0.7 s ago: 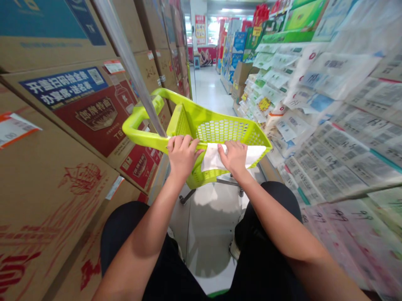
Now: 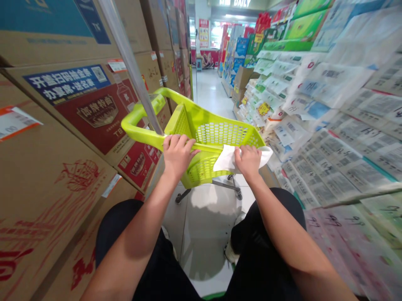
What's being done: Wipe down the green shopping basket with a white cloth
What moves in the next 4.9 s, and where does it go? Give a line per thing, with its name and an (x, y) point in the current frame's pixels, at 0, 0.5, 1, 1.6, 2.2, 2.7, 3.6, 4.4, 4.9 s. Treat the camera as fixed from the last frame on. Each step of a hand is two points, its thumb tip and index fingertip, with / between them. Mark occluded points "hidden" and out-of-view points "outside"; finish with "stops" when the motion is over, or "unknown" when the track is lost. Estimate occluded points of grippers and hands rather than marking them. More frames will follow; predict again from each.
white cloth: (236, 158) (218, 161) (232, 159) (233, 159) (220, 160) (233, 159) (236, 159) (237, 160) (213, 158)
left hand: (197, 149)/(195, 143) (201, 151)/(201, 146) (199, 150)/(197, 143) (200, 149)/(196, 143) (203, 152)/(204, 147) (203, 150)/(200, 144) (199, 148)/(195, 142) (132, 129)/(129, 116) unknown
right hand: (237, 149)/(238, 153) (215, 148)/(219, 153) (230, 148)/(232, 153) (230, 149)/(234, 153) (213, 147)/(215, 153) (231, 148)/(233, 153) (237, 148)/(239, 152) (237, 148)/(238, 152) (200, 147)/(194, 136)

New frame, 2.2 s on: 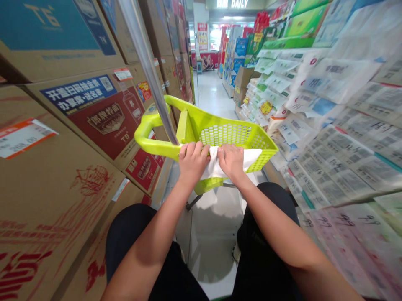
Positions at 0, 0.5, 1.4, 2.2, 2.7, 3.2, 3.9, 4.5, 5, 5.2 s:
green wheeled shopping basket: (210, 140) (208, 140) (207, 140) (204, 142) (210, 142) (215, 141) (218, 138) (222, 138) stops
white cloth: (225, 161) (238, 159) (241, 159) (242, 160) (218, 159) (239, 159) (226, 158) (223, 157) (236, 158) (223, 159)
left hand: (208, 153)/(208, 149) (208, 152)/(205, 146) (204, 150)/(200, 144) (139, 134)/(136, 122) unknown
right hand: (218, 149)/(220, 154) (236, 148)/(237, 153) (242, 148)/(244, 152) (242, 148)/(243, 153) (204, 149)/(199, 139) (231, 151)/(229, 144) (222, 151)/(223, 137) (213, 144)/(218, 151) (230, 144)/(231, 150) (212, 141)/(217, 152)

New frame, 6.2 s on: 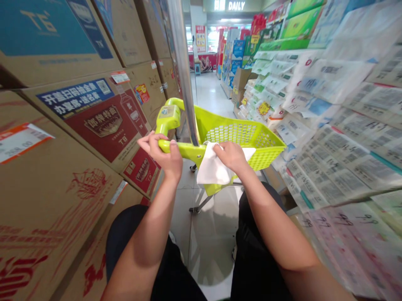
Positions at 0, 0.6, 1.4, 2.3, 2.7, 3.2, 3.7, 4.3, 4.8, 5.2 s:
green wheeled shopping basket: (219, 140) (216, 141) (211, 144) (212, 144) (215, 142) (214, 142) (213, 142) (204, 144) (206, 143) (204, 146)
white cloth: (219, 164) (225, 162) (235, 159) (240, 158) (209, 160) (242, 157) (214, 161) (248, 158) (211, 162) (248, 157)
left hand: (172, 144)/(167, 142) (169, 146)/(164, 144) (162, 145)/(156, 144) (164, 142)/(158, 142) (170, 142)/(162, 143) unknown
right hand: (214, 145)/(218, 156) (220, 148)/(221, 155) (232, 147)/(233, 153) (239, 146)/(239, 151) (204, 144)/(204, 150) (242, 146)/(241, 151) (210, 146)/(206, 151) (248, 146)/(249, 150) (205, 149)/(205, 153) (249, 145)/(249, 149)

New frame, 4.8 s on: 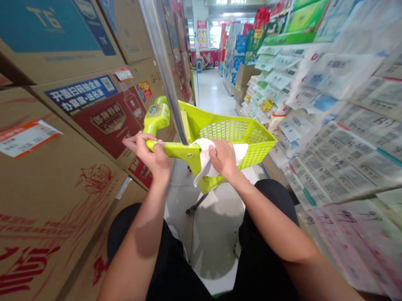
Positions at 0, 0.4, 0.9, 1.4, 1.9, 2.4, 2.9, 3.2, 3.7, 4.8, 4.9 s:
green wheeled shopping basket: (210, 140) (208, 142) (216, 139) (214, 140) (213, 141) (218, 139) (220, 141) (219, 141) (211, 143) (219, 145) (217, 145)
white cloth: (215, 159) (251, 154) (231, 158) (235, 156) (245, 155) (234, 156) (256, 145) (261, 156) (242, 142) (280, 157) (278, 155)
left hand: (160, 144)/(156, 143) (152, 137)/(151, 140) (167, 141)/(163, 140) (167, 145)/(162, 143) (164, 141)/(159, 140) (177, 143)/(172, 142) (181, 157)/(176, 139) (166, 159)/(159, 132) (198, 159)/(193, 135) (197, 138)/(194, 130) (197, 138)/(194, 131)
right hand: (209, 145)/(208, 149) (252, 142)/(252, 146) (227, 144)/(226, 149) (229, 147)/(228, 149) (233, 148)/(241, 150) (219, 147)/(226, 151) (270, 136)/(256, 136) (280, 142)/(258, 133) (268, 144)/(234, 135) (260, 135)/(273, 156) (264, 137)/(266, 156)

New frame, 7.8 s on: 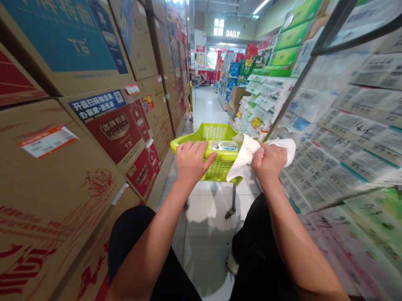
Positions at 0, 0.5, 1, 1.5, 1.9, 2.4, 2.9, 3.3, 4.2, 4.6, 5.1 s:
green wheeled shopping basket: (217, 152) (216, 152) (218, 152) (217, 152) (218, 152) (217, 154) (216, 154) (219, 153) (226, 154) stops
white cloth: (256, 156) (256, 156) (255, 166) (254, 163) (252, 157) (241, 159) (241, 154) (251, 159) (257, 158) (257, 161) (254, 156)
left hand: (215, 153)/(208, 144) (216, 153)/(208, 144) (216, 154)/(208, 144) (216, 153)/(208, 144) (217, 154)/(210, 143) (216, 157)/(210, 146) (204, 156)/(199, 149) (210, 155)/(204, 151) (225, 164)/(218, 154) (225, 166)/(217, 156) (224, 166)/(216, 157)
right hand: (258, 150)/(256, 155) (256, 151)/(255, 157) (254, 147)/(258, 156) (254, 146)/(256, 154) (260, 140)/(258, 149) (217, 144)/(222, 146) (220, 153)/(224, 144) (217, 140)/(227, 149) (232, 143)/(235, 150) (224, 144)/(231, 150) (229, 150)/(227, 150)

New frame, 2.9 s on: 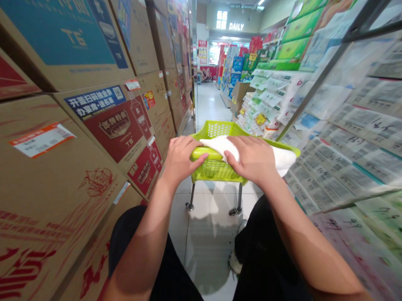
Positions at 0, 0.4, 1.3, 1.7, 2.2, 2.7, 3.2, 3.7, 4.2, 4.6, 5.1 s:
green wheeled shopping basket: (220, 153) (224, 152) (231, 153) (230, 154) (228, 155) (235, 150) (236, 156) (234, 152) (228, 154) (219, 154) (213, 158)
white cloth: (248, 154) (259, 159) (265, 157) (264, 161) (263, 156) (252, 160) (280, 155) (276, 138) (281, 152) (268, 149) (260, 150)
left hand: (208, 155)/(203, 147) (214, 154)/(208, 150) (230, 165)/(223, 154) (231, 167)/(222, 155) (230, 167)/(221, 157) (204, 175)/(203, 139) (210, 159)/(209, 143) (215, 159)/(211, 142) (211, 156)/(208, 148) (251, 160)/(247, 158) (244, 165)/(239, 168)
right hand: (226, 152)/(229, 142) (222, 138)/(232, 147) (238, 141)/(241, 149) (229, 142)/(236, 149) (235, 149)/(232, 149) (209, 148)/(218, 159) (261, 163)/(271, 175) (286, 119)/(278, 137) (252, 136)/(257, 144) (252, 131)/(251, 144) (253, 127)/(250, 141)

